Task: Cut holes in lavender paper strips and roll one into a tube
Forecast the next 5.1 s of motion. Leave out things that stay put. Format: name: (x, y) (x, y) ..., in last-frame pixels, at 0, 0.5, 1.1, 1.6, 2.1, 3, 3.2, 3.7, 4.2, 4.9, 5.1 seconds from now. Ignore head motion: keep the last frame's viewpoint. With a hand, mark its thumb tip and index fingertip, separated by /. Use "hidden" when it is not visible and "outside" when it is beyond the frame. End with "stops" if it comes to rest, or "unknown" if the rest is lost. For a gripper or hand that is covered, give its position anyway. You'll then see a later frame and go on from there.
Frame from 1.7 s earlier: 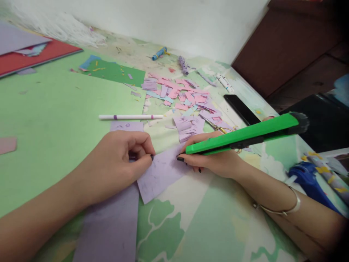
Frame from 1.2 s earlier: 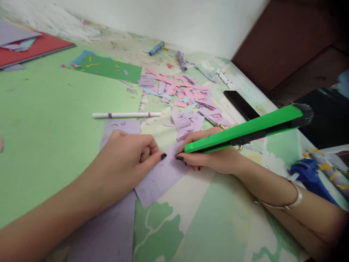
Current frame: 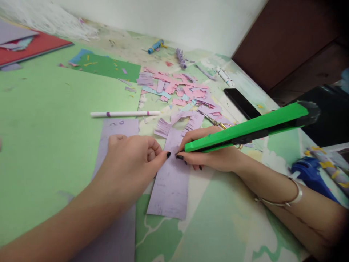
green utility knife: (245, 132) (248, 131) (250, 131) (253, 130) (255, 132) (258, 123) (253, 132) (244, 156) (228, 190) (222, 202) (219, 204)
short lavender paper strip with holes: (172, 175) (172, 175) (182, 177) (182, 177) (183, 177) (190, 154) (192, 149) (169, 137) (161, 157) (160, 163) (162, 164)
left hand: (169, 153)/(159, 164) (168, 154)/(158, 165) (176, 177)/(170, 169) (173, 190)/(175, 165) (176, 189)/(175, 166) unknown
right hand: (181, 159)/(182, 157) (183, 157)/(184, 158) (182, 157)/(184, 158) (183, 155)/(186, 158) (184, 155)/(187, 157) (198, 121)/(192, 117) (211, 109)/(197, 101) (193, 141)/(194, 137) (179, 172)/(189, 161) (180, 174)/(183, 170) (180, 172)/(181, 170)

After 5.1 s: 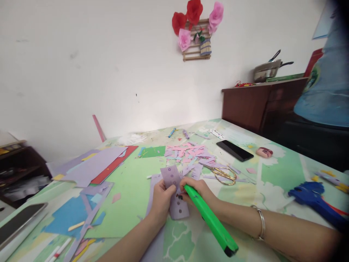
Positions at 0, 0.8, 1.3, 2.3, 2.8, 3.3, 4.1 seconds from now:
green utility knife: (208, 215) (208, 217) (209, 214) (211, 195) (213, 189) (213, 191) (211, 181)
short lavender paper strip with holes: (176, 193) (176, 188) (177, 185) (178, 190) (179, 189) (179, 192) (180, 194)
left hand: (176, 191)/(177, 185) (178, 188)/(179, 181) (168, 181)/(174, 182) (181, 187)/(184, 183) (178, 188)/(183, 183) (181, 191)/(182, 186) (183, 194)/(185, 190)
right hand: (184, 197)/(183, 195) (186, 193)/(185, 192) (187, 191)/(188, 190) (183, 191)/(188, 183) (183, 190)/(189, 184) (182, 192)/(188, 185) (185, 187)/(189, 177)

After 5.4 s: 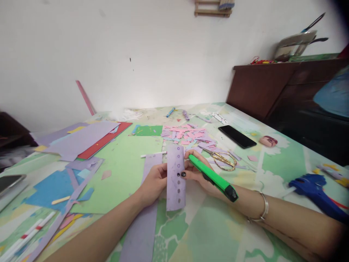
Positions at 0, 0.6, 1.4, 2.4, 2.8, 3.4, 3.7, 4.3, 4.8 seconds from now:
green utility knife: (210, 175) (232, 180) (219, 195) (194, 166) (194, 172) (192, 174) (191, 174) stops
short lavender paper strip with holes: (176, 177) (180, 168) (180, 178) (165, 165) (164, 171) (166, 169) stops
left hand: (182, 178)/(182, 174) (174, 172)/(173, 168) (175, 171)/(175, 163) (158, 155)/(160, 151) (164, 160)/(163, 157) (165, 161)/(169, 159) (165, 163)/(169, 159) (165, 165)/(169, 160) (163, 165)/(170, 158)
right hand: (182, 176)/(188, 160) (192, 161)/(198, 157) (190, 165)/(194, 158) (192, 166)/(197, 136) (196, 176)/(187, 172) (191, 180)/(185, 169) (191, 180)/(185, 170) (190, 178)/(185, 169) (189, 177)/(186, 169)

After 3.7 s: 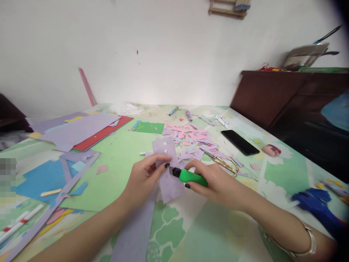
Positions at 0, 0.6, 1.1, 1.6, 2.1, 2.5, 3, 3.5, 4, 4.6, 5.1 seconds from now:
green utility knife: (193, 178) (193, 176) (194, 175) (195, 176) (193, 178) (195, 177) (198, 172) (215, 187) (198, 183) (198, 188) (195, 192)
short lavender paper strip with holes: (168, 170) (168, 170) (169, 169) (169, 170) (169, 171) (169, 172) (170, 172) (185, 199) (184, 197) (181, 195) (182, 195)
left hand: (166, 163)/(171, 160) (166, 166)/(171, 161) (164, 165)/(171, 158) (163, 166)/(171, 159) (168, 166)/(171, 161) (167, 167)/(172, 162) (169, 167)/(170, 160) (176, 206)/(179, 188) (179, 223)/(186, 208) (183, 214)/(188, 205) (183, 216)/(188, 206)
right hand: (192, 184)/(187, 173) (191, 182)/(187, 172) (191, 180)/(188, 171) (192, 182)/(188, 173) (192, 183)/(187, 174) (193, 182)/(188, 174) (194, 179)/(193, 172) (198, 176)/(201, 185) (199, 187)/(205, 191) (198, 191)/(205, 193) (208, 199)/(202, 197)

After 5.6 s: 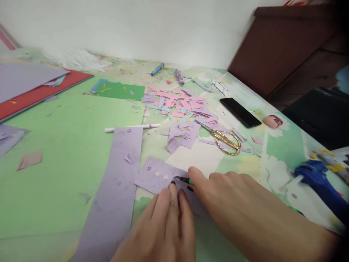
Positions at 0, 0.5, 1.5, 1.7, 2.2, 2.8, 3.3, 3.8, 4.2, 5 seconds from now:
green utility knife: (189, 181) (190, 181) (193, 182) (193, 181) (199, 169) (199, 168) (198, 169) (199, 168) (222, 165) (223, 161)
short lavender paper strip with holes: (173, 185) (177, 183) (175, 185) (175, 185) (183, 185) (184, 186) (182, 187) (179, 187) (181, 167) (166, 163)
left hand: (178, 217)/(185, 199) (186, 202)/(181, 204) (159, 168)/(162, 169) (158, 169)/(162, 171) (176, 181)/(179, 182) (175, 179)/(178, 184) (166, 174)/(173, 185) (168, 177)/(175, 162) (165, 183)/(176, 176) (157, 160)/(155, 154)
right hand: (212, 200)/(202, 192) (213, 195)/(203, 191) (220, 202)/(205, 190) (218, 200)/(205, 191) (201, 172)/(211, 182) (201, 172)/(210, 182) (200, 173)/(209, 181) (201, 171)/(211, 181) (196, 150)/(204, 161) (201, 155)/(210, 156)

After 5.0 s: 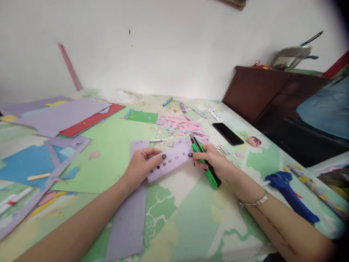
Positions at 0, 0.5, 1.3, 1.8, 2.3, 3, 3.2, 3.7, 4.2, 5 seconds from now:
green utility knife: (205, 162) (206, 161) (210, 166) (218, 152) (212, 147) (205, 153) (205, 151) (208, 160) (210, 168) (212, 168)
short lavender paper strip with holes: (171, 161) (175, 160) (174, 178) (178, 188) (183, 188) (181, 184) (180, 184) (177, 179) (176, 177) (176, 177)
left hand: (166, 157)/(165, 156) (162, 162)/(162, 158) (160, 158)/(164, 156) (159, 167)/(170, 160) (170, 176)/(178, 173) (216, 255)/(209, 210) (216, 257)/(207, 215) (211, 254)/(201, 207) (211, 250)/(201, 204) (210, 250)/(197, 202)
right hand: (192, 157)/(197, 159) (195, 151)/(200, 157) (201, 149)/(194, 142) (202, 153)/(199, 141) (199, 150)/(192, 150) (190, 175)/(187, 166) (187, 173)/(193, 169) (183, 180)/(183, 172) (184, 185)/(184, 180) (186, 184)/(183, 183)

